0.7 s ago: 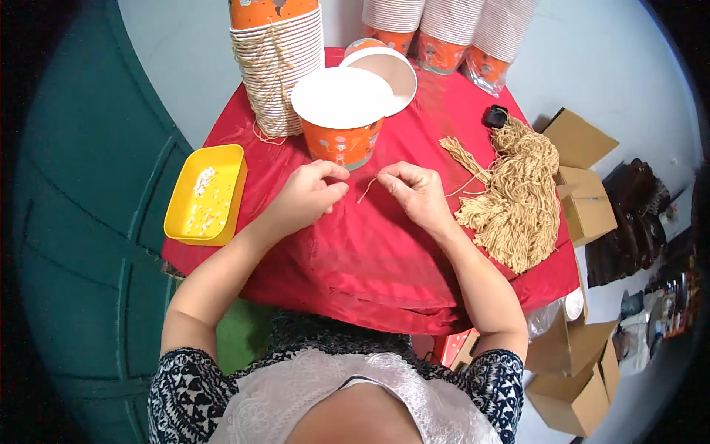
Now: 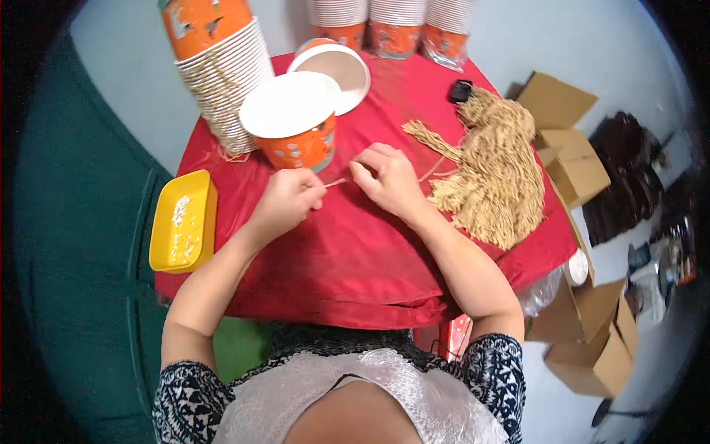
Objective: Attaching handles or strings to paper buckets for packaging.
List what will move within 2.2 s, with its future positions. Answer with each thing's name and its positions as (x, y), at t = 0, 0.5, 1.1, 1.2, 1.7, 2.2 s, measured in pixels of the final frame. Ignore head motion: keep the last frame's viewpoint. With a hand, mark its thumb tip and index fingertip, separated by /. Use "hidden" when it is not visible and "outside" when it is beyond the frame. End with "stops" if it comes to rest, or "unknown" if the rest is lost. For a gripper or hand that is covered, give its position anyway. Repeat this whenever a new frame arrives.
orange paper bucket: (292, 120) (292, 120) (292, 120) (292, 120) (300, 118) (311, 141)
left hand: (322, 188)/(319, 196) (331, 176)/(324, 176) (329, 172)/(323, 176) (330, 172)/(324, 177) (302, 141)/(289, 136) (311, 170)/(308, 167)
right hand: (355, 165)/(358, 164) (344, 175)/(344, 182) (344, 176)/(344, 181) (343, 177)/(344, 182) (356, 165)/(358, 171) (359, 176)/(369, 183)

